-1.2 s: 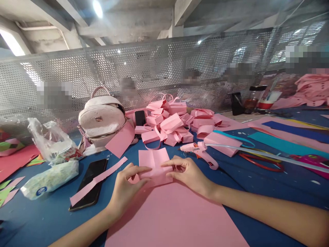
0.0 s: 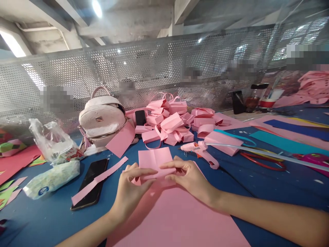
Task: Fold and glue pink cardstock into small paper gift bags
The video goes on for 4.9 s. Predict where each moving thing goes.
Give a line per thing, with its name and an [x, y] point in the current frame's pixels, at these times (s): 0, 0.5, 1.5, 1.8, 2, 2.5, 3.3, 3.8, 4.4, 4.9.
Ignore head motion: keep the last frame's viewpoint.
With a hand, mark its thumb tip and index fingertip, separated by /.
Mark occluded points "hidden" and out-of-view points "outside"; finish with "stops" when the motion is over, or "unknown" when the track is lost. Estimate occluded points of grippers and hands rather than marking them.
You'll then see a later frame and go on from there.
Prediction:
left hand: [152, 177]/[155, 174] [152, 179]/[155, 180] [152, 182]/[153, 176] [151, 183]/[154, 178] [150, 183]/[153, 178] [147, 177]/[153, 174] [148, 178]/[155, 179] [153, 177]/[157, 180] [153, 176]/[157, 183] [154, 175]/[155, 183]
right hand: [165, 176]/[158, 166] [165, 178]/[160, 174] [167, 179]/[163, 175] [166, 179]/[163, 176] [167, 178]/[164, 177] [168, 177]/[163, 172] [167, 173]/[167, 175] [164, 176]/[165, 179] [162, 172]/[166, 180] [163, 174]/[164, 177]

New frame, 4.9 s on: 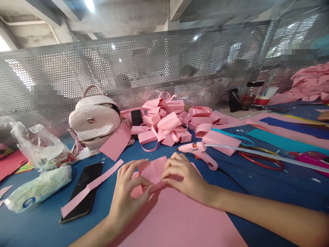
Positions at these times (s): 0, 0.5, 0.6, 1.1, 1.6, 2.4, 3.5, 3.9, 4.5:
left hand: [150, 181]/[152, 189] [149, 180]/[151, 189] [145, 180]/[148, 188] [143, 179]/[145, 186] [142, 181]/[145, 186] [143, 182]/[146, 186] [143, 183]/[149, 178] [145, 184]/[141, 163] [146, 185]/[133, 156]
right hand: [160, 179]/[162, 182] [158, 179]/[162, 183] [160, 176]/[164, 181] [165, 173]/[167, 177] [167, 170]/[166, 172] [168, 172]/[166, 175] [169, 169]/[163, 154] [171, 170]/[167, 152] [170, 172]/[166, 160]

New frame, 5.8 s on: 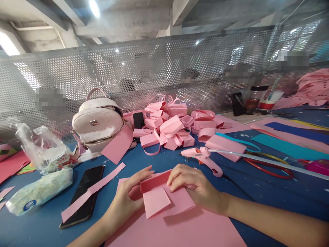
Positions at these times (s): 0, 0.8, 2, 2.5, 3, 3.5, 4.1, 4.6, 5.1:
folded pink cardstock piece: [164, 195] [164, 194] [165, 198] [159, 177] [156, 177] [157, 178] [159, 182] [158, 186] [159, 192]
left hand: [153, 197]/[153, 174] [153, 197]/[154, 174] [153, 196]/[155, 173] [150, 192]/[145, 163] [150, 194]/[155, 178] [148, 191]/[158, 183] [144, 192]/[159, 180] [147, 189]/[154, 174] [151, 203]/[155, 181]
right hand: [175, 184]/[172, 193] [176, 186]/[172, 192] [180, 189]/[171, 195] [177, 174]/[174, 152] [172, 182]/[164, 179] [170, 183]/[164, 182] [171, 178]/[158, 169] [171, 178]/[160, 171] [171, 175]/[160, 166]

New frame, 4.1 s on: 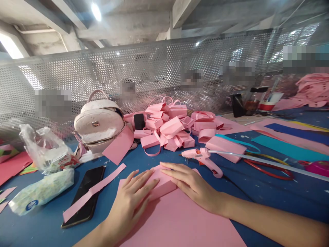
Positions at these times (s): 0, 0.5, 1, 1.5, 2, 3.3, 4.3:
folded pink cardstock piece: [159, 183] [158, 186] [160, 193] [161, 201] [165, 209] [159, 187] [170, 220]
left hand: [145, 192]/[160, 180] [147, 189]/[155, 175] [151, 203]/[155, 181] [166, 236]/[160, 174] outside/[153, 167] [147, 182]/[136, 158] [155, 208]/[154, 209]
right hand: [171, 178]/[159, 170] [171, 178]/[160, 172] [172, 176]/[160, 167] [171, 179]/[161, 159] [171, 185]/[160, 161] [172, 181]/[158, 170] [172, 206]/[181, 198]

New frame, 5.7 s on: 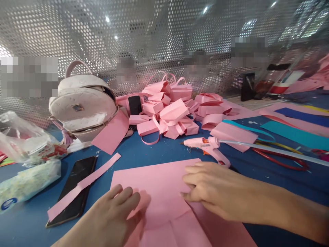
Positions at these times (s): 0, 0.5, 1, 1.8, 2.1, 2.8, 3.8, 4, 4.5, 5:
folded pink cardstock piece: [169, 221] [166, 219] [169, 210] [160, 204] [159, 203] [158, 203] [160, 211] [161, 214] [157, 207] [158, 203]
left hand: [138, 217]/[147, 210] [142, 190]/[150, 199] outside/[161, 187] [175, 242]/[143, 158] outside/[145, 161] [159, 245]/[140, 160] [156, 240]/[150, 170] [157, 246]/[146, 167] [148, 223]/[155, 177] [154, 235]/[175, 222]
right hand: [192, 190]/[194, 209] [179, 185]/[165, 190] [189, 177]/[161, 176] outside/[147, 208] [176, 245]/[151, 214] [177, 226]/[152, 208] [176, 222]/[151, 199] [173, 221]/[150, 197] [174, 204]/[152, 184] [174, 202]/[155, 177]

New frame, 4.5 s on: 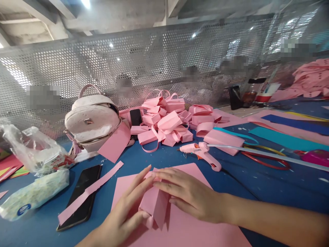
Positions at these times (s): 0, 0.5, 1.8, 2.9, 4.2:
folded pink cardstock piece: [155, 201] [156, 200] [154, 196] [151, 197] [171, 219]
left hand: [147, 214]/[153, 177] [154, 229]/[170, 214] [152, 205]/[154, 176] [142, 204]/[146, 173] [155, 210]/[163, 185]
right hand: [170, 200]/[151, 182] [171, 200]/[153, 177] [169, 203]/[158, 166] [170, 189]/[158, 165] [167, 193]/[168, 193]

